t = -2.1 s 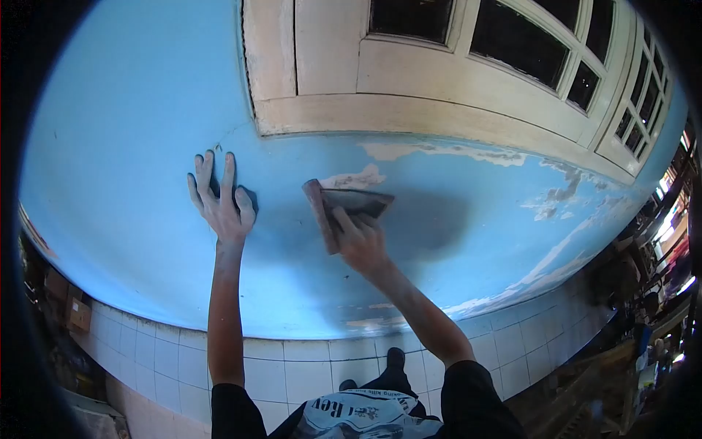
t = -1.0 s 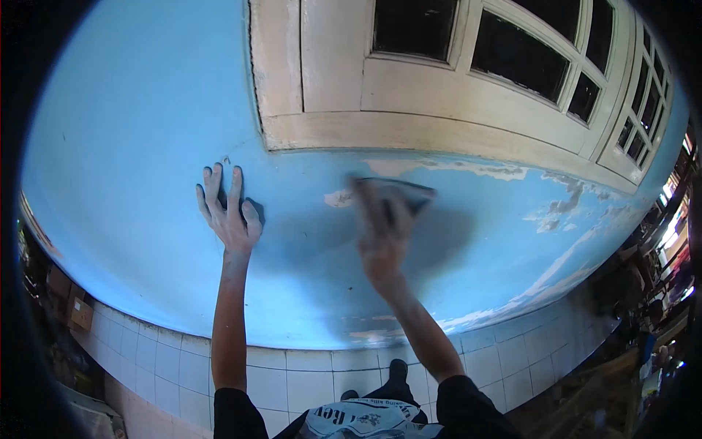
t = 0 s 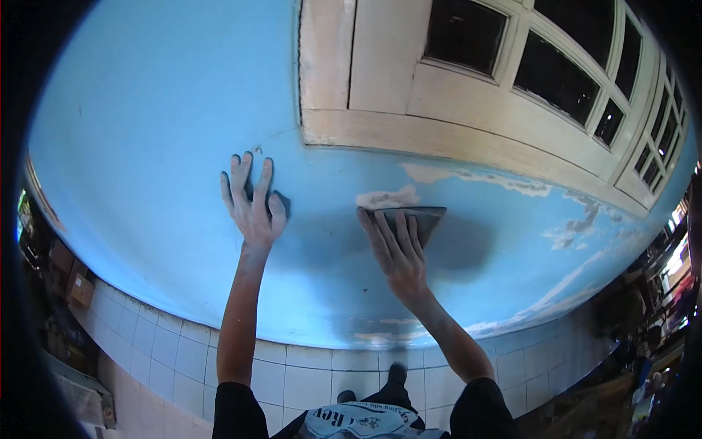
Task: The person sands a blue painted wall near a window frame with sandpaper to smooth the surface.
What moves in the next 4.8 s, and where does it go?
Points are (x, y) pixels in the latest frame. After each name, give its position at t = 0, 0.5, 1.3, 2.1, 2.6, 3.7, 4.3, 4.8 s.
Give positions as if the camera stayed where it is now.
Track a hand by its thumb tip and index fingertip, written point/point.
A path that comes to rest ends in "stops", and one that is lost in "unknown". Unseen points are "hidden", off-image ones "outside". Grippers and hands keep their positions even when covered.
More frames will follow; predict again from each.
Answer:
folded gray sandpaper: (406, 227) (409, 224) (406, 222) (392, 222) (395, 222) (406, 229) (398, 218) (399, 216)
right hand: (372, 236)/(364, 212) (379, 238)/(367, 210) (378, 237)/(372, 204) (370, 237)/(358, 203) (372, 236)/(366, 204) (376, 233)/(372, 196) stops

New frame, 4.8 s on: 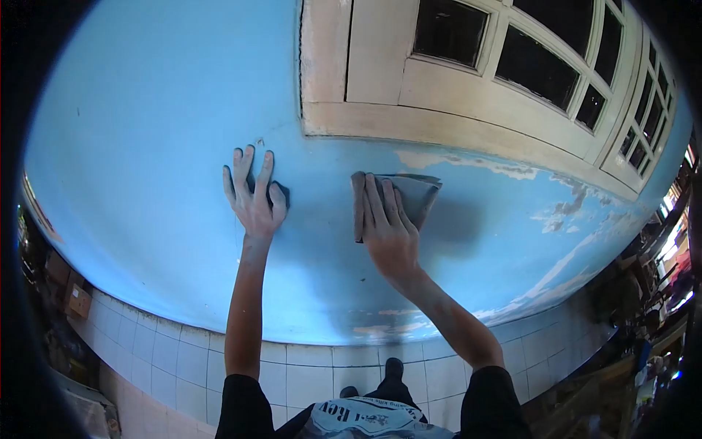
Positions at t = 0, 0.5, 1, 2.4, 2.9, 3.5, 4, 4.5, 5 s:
folded gray sandpaper: (394, 202) (387, 200) (393, 200) (389, 204) (377, 198) (390, 203) (396, 211) (422, 221) (449, 210)
left hand: (270, 182)/(269, 152) (270, 182)/(265, 152) (271, 183)/(266, 153) (271, 186)/(265, 156) (275, 184)/(269, 154) (277, 193)/(290, 164) stops
right hand: (377, 215)/(368, 183) (363, 214)/(352, 186) (369, 210)/(359, 182) (368, 223)/(359, 193) (357, 215)/(343, 184) (367, 220)/(356, 190) (369, 227)/(357, 196) (403, 232)/(394, 202) (412, 223)/(414, 187)

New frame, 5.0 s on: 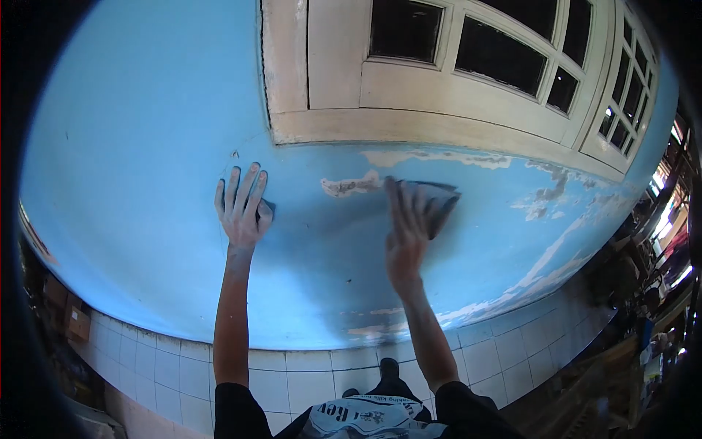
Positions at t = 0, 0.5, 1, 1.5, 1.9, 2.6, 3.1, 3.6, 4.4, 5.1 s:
folded gray sandpaper: (421, 205) (413, 187) (417, 185) (417, 192) (408, 192) (388, 210) (374, 204) (378, 198) (364, 204) (393, 186)
left hand: (257, 199)/(263, 173) (258, 200)/(261, 173) (254, 199)/(261, 173) (254, 198)/(260, 173) (273, 203)/(267, 175) (287, 213)/(279, 182) (290, 215)/(283, 183) (290, 217)/(285, 184) (374, 241)/(368, 199) (417, 205)/(420, 178)
right hand: (387, 220)/(384, 186) (380, 197)/(366, 174) (380, 192)/(373, 168) (385, 197)/(379, 172) (374, 202)/(368, 178) (360, 213)/(355, 188) (349, 213)/(342, 180) (353, 213)/(351, 174) (355, 239)/(361, 200) (515, 191)/(535, 182)

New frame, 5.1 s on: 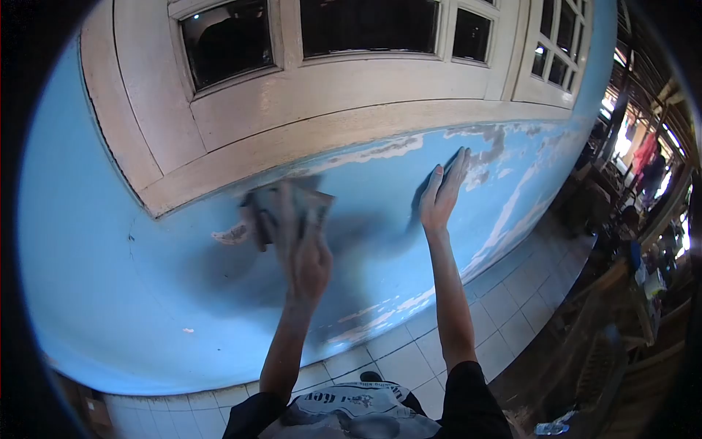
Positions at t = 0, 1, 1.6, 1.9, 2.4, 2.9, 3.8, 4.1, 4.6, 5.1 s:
folded gray sandpaper: (286, 214) (293, 216) (227, 239) (222, 230) (309, 228) (260, 231) (220, 244) (237, 235) (317, 226) (307, 214)
left hand: (320, 225)/(313, 196) (316, 228)/(308, 203) (263, 249)/(255, 223) (260, 238)/(247, 214) (320, 239)/(318, 212) (313, 234)/(305, 212) (254, 234)/(227, 219) (274, 237)/(253, 220) (345, 227)/(324, 208) (346, 205)/(325, 185)
right hand: (440, 169)/(463, 150) (444, 171)/(461, 151) (443, 173)/(461, 152) (442, 174)/(460, 152) (444, 173)/(461, 153) (445, 173)/(459, 154) (443, 174)/(459, 155) (445, 177)/(458, 157) (451, 173)/(450, 154) (436, 111)/(427, 92)

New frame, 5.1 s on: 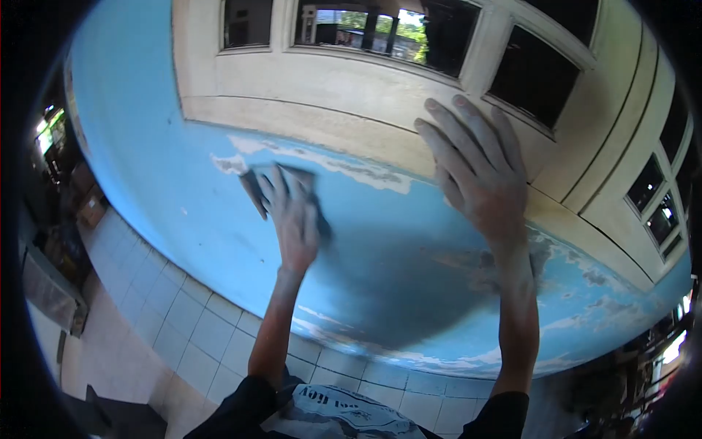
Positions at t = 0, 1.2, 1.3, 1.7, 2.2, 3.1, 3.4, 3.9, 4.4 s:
folded gray sandpaper: (279, 188) (266, 176) (295, 191) (277, 184) (315, 184) (332, 201) (236, 166) (350, 214) (275, 169)
left hand: (319, 206)/(313, 176) (294, 196)/(294, 168) (308, 211)/(316, 186) (292, 206)/(295, 179) (323, 206)/(331, 178) (322, 219)/(331, 198) (263, 179)/(252, 155) (334, 229)/(358, 215) (302, 204)/(313, 180)
right hand: (442, 160)/(427, 127) (452, 160)/(426, 122) stops

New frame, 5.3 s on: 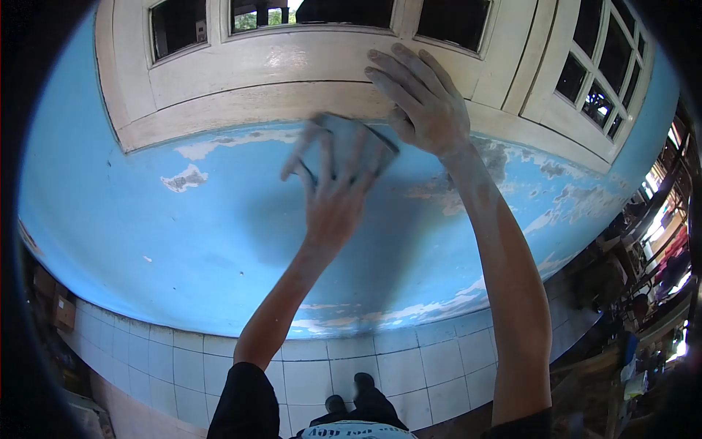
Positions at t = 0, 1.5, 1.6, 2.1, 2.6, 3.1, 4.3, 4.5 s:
folded gray sandpaper: (343, 150) (257, 171) (224, 161) (258, 176) (200, 166) (275, 180) (204, 171) (315, 185)
left hand: (367, 187)/(380, 157) (288, 200)/(290, 172) (266, 175)/(260, 141) (279, 201)/(284, 173) (255, 169)/(243, 138) (295, 206)/(294, 178) (255, 174)/(242, 143) (330, 212)/(342, 194)

